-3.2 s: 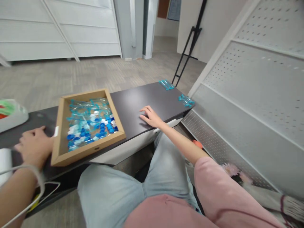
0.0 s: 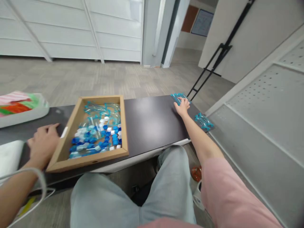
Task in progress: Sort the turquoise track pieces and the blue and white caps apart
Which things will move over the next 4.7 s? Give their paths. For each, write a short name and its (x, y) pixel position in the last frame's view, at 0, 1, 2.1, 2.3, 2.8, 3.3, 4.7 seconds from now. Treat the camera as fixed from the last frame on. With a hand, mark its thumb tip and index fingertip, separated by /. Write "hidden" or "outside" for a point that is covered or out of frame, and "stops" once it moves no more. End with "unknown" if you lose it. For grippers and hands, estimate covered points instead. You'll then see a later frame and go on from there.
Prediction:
short turquoise track piece: hidden (112, 117) (153, 105) (151, 101) stops
curved turquoise track piece: hidden hidden hidden hidden hidden (114, 107) (166, 123)
right hand: (174, 103)/(176, 98) (109, 122)/(111, 117) (149, 106)/(149, 103) (150, 103)/(149, 98) (149, 102)/(151, 94) (114, 111)/(117, 108) (167, 124)/(164, 121)

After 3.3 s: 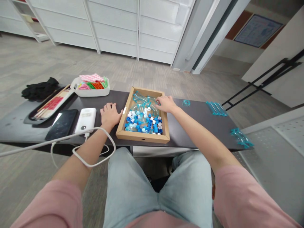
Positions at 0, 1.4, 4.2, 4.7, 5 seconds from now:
curved turquoise track piece: (155, 101) (198, 128) (240, 135) (235, 134) (239, 135)
right hand: (154, 105)/(155, 103) (199, 129)/(196, 126) (233, 134)/(241, 132) (227, 134)/(237, 133) (234, 133)/(245, 133)

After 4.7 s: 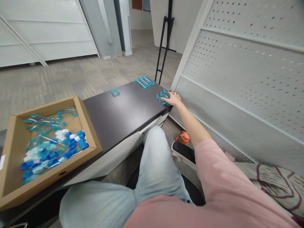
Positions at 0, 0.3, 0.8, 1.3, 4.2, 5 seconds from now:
straight turquoise track piece: hidden hidden hidden (61, 140) (138, 85) (137, 85)
right hand: (161, 99)/(168, 93) (163, 95)/(170, 90) (118, 104)/(119, 98) (64, 146)/(55, 140) (137, 89)/(138, 82) (61, 125)/(55, 117)

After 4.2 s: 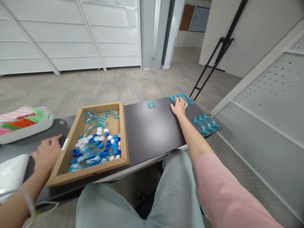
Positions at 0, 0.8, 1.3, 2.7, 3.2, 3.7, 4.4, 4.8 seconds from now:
wavy turquoise track piece: hidden (101, 118) (104, 102) (160, 104) stops
curved turquoise track piece: hidden hidden hidden (92, 128) (92, 128) (92, 128) (86, 114) (126, 109)
left hand: (63, 140)/(63, 138) (72, 138)/(67, 130) (70, 139)/(65, 134) (61, 139)/(59, 138) (71, 139)/(63, 136) (73, 139)/(66, 134) (73, 139)/(67, 133) (72, 139)/(64, 135)
right hand: (172, 104)/(175, 98) (104, 123)/(103, 115) (109, 104)/(107, 104) (159, 110)/(160, 105) (159, 110)/(162, 102) (119, 113)/(118, 110) (85, 116)/(91, 115) (123, 116)/(128, 106)

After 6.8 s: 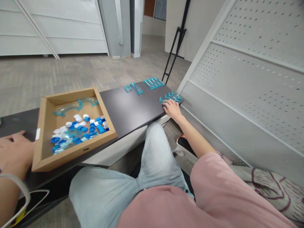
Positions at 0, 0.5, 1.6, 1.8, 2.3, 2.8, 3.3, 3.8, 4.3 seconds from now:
curved turquoise track piece: (88, 101) (88, 101) (79, 103) (78, 100) (129, 97) (151, 101) (150, 105) (154, 105) (162, 103)
right hand: (164, 107)/(162, 105) (159, 108)/(157, 104) (84, 105)/(77, 102) (80, 103)/(76, 100) (128, 104)/(129, 97) (152, 107)/(151, 101) (154, 106)/(149, 105) (155, 110)/(152, 109) (163, 109)/(159, 106)

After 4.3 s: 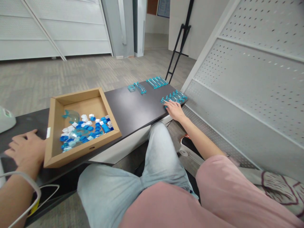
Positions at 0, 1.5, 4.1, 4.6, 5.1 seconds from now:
curved turquoise track piece: (72, 116) (75, 112) (160, 107) stops
left hand: (44, 133)/(30, 134) (51, 132)/(38, 130) unknown
right hand: (166, 108)/(163, 105) (78, 113)/(79, 113) (159, 113)/(158, 107) (169, 113)/(168, 109) (161, 130)/(162, 132)

